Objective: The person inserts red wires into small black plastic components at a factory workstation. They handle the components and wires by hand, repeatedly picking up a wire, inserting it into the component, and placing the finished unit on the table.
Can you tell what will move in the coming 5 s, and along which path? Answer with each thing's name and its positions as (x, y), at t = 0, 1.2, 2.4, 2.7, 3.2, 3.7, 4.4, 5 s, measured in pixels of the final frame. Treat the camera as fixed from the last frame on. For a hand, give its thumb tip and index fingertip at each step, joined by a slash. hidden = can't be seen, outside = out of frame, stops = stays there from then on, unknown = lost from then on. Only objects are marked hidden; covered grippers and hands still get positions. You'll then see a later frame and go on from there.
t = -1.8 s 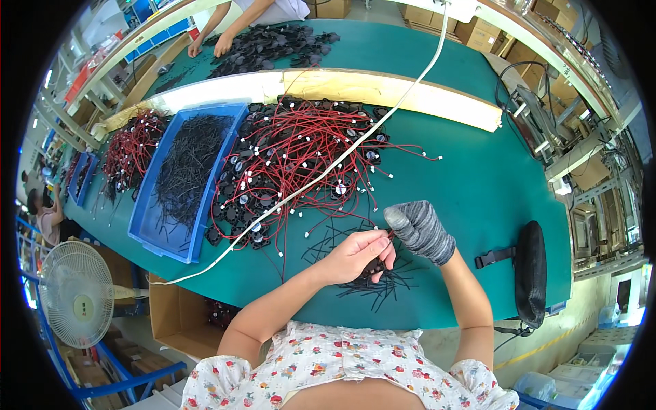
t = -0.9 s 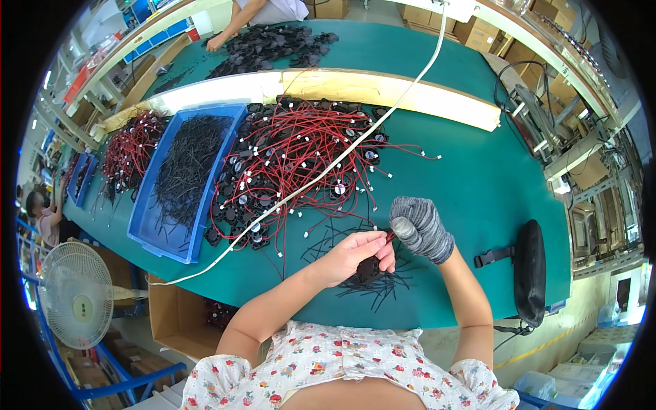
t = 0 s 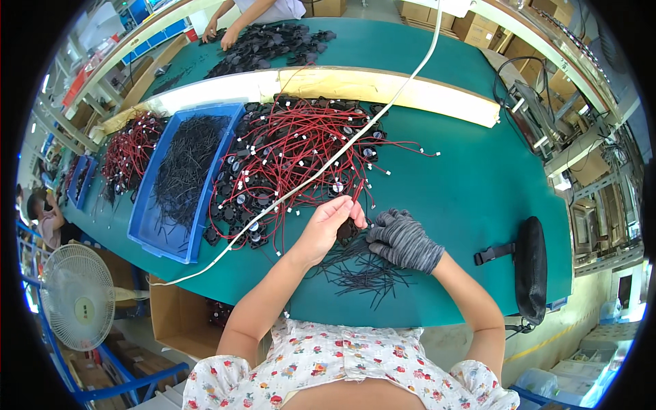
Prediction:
black round component with red wire: (347, 229) (342, 232) (348, 249) (348, 251) (345, 252) (346, 243) (350, 234) (340, 228)
black twist tie: (370, 242) (369, 224) (367, 224) (363, 220) (362, 217) (360, 215) (355, 208) (362, 216)
left hand: (351, 201)/(352, 219) (348, 208)/(350, 225) (358, 219)/(359, 239) (357, 221)/(358, 237) (357, 218)/(359, 239) (355, 211)/(359, 229) (349, 209)/(355, 201) (355, 220)/(361, 214)
right hand: (376, 248)/(375, 237) (379, 226)/(374, 221) (372, 217)/(366, 225) (367, 221)/(361, 226) (367, 215)/(366, 227) (369, 219)/(373, 222) (368, 207)/(366, 214) (366, 219)/(361, 230)

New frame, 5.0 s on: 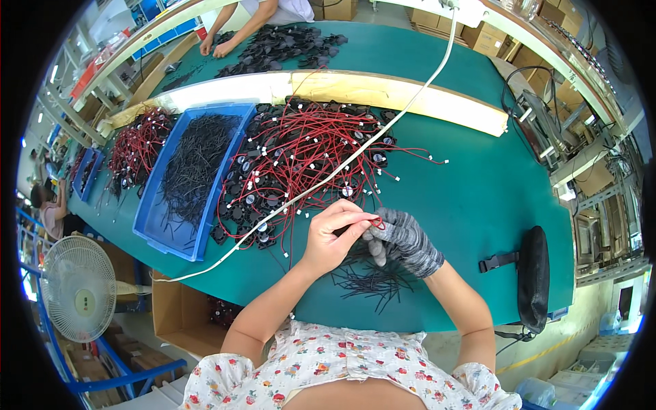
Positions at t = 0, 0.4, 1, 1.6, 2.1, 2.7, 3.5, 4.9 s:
black round component with red wire: (348, 232) (351, 239) (344, 226) (349, 235) (352, 242) (354, 266) hidden hidden
black round component with red wire: hidden hidden hidden hidden hidden hidden (392, 129) (385, 217)
black twist tie: (371, 220) (363, 225) (367, 217) (360, 216) (368, 217) (373, 242) hidden hidden
left hand: (364, 224)/(370, 219) (361, 225)/(359, 230) (361, 219)/(362, 220) (359, 211)/(361, 215) (365, 220)/(364, 226) (369, 248)/(370, 261) (240, 311)/(238, 300) (389, 217)/(392, 203)
right hand: (375, 224)/(370, 234) (368, 240)/(369, 237) (372, 217)/(369, 230) (365, 217)/(370, 212) (374, 218)/(374, 214) (380, 238)/(384, 237) (385, 133)/(388, 127) (393, 197)/(390, 199)

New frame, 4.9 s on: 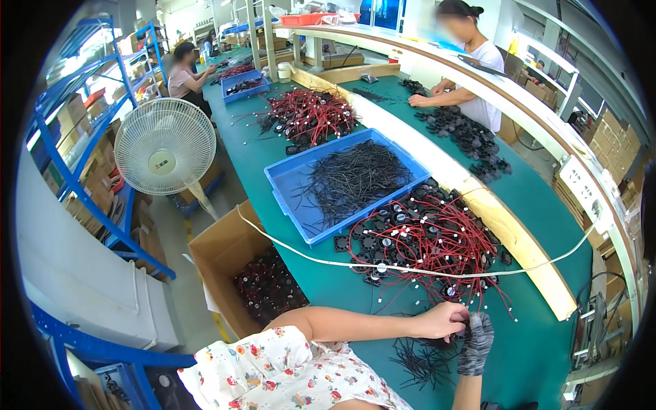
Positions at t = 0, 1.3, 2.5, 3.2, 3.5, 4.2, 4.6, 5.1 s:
black round component with red wire: (460, 326) (446, 339) (442, 336) (438, 335) (437, 336) (439, 337) (442, 337) (444, 317)
left hand: (464, 328)/(471, 320) (457, 329)/(463, 339) (456, 324)/(457, 334) (452, 321)/(448, 331) (459, 316)/(447, 333) (457, 323)/(445, 332) (458, 326)/(448, 336) (458, 307)/(452, 319)
right hand: (477, 316)/(472, 316) (494, 319)/(496, 303) (481, 313)/(475, 305) (462, 329)/(464, 310) (460, 329)/(462, 311) (464, 326)/(465, 313) (475, 313)/(462, 323) (453, 340)/(454, 337)

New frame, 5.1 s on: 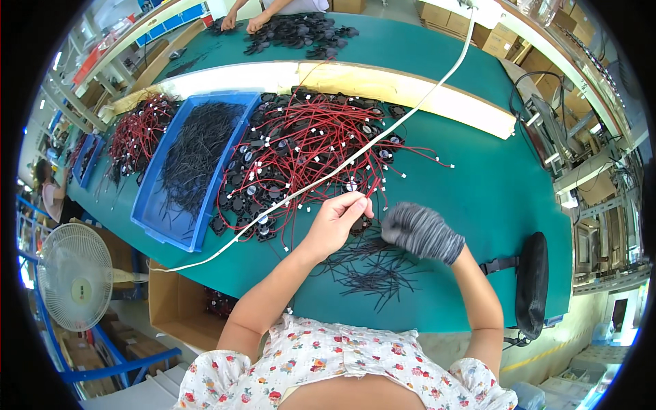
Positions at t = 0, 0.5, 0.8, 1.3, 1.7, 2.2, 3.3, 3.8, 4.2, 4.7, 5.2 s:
black round component with red wire: (359, 222) (358, 231) (366, 238) (366, 242) (365, 241) (353, 228) (357, 228) (349, 221) (345, 237) (357, 238) (349, 243)
black twist tie: hidden (393, 245) (396, 221) (379, 218) hidden hidden (374, 205) (374, 213) (365, 212) (372, 213) (376, 223)
left hand: (366, 202)/(370, 217) (369, 213)/(367, 230) (373, 220)/(369, 239) (370, 214)/(375, 231) (364, 214)/(370, 232) (353, 204)/(351, 224) (364, 207)/(366, 201) (369, 217)/(371, 214) (360, 206)/(361, 210) (369, 214)/(368, 216) (371, 220)/(372, 225)
right hand: (390, 236)/(391, 230) (399, 246)/(400, 241) (397, 213)/(395, 213) (384, 212)/(377, 219) (378, 209)/(373, 218) (367, 207)/(365, 213) (384, 205)/(384, 204) (379, 217)/(377, 227) (373, 217)/(375, 211) (379, 219)/(379, 216) (383, 226)/(377, 212)

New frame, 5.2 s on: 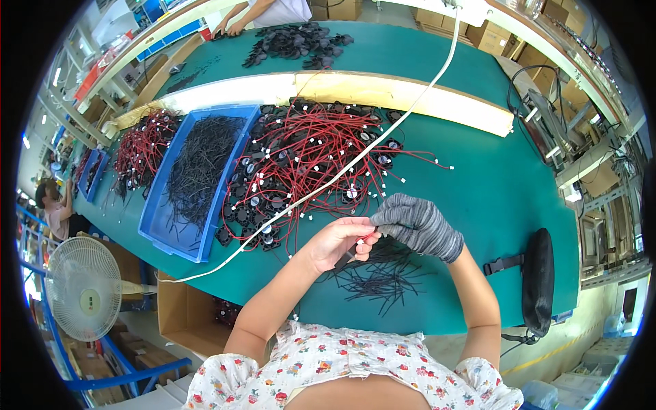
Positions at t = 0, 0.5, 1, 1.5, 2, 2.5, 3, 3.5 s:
black round component with red wire: hidden hidden hidden (391, 147) (449, 187) (386, 233) (377, 244) (375, 234)
left hand: (371, 226)/(373, 230) (360, 233)/(370, 239) (235, 299)/(229, 292) (331, 264)/(339, 252) (388, 230)/(388, 185) (395, 237)/(402, 226) (390, 247)/(391, 240) (388, 228)/(395, 225)
right hand: (383, 231)/(376, 217) (375, 234)/(374, 229) (400, 135)/(410, 135) (429, 118)/(427, 125) (480, 122)/(468, 130) (487, 141)/(475, 127) (474, 165)/(466, 154) (457, 167)/(454, 150)

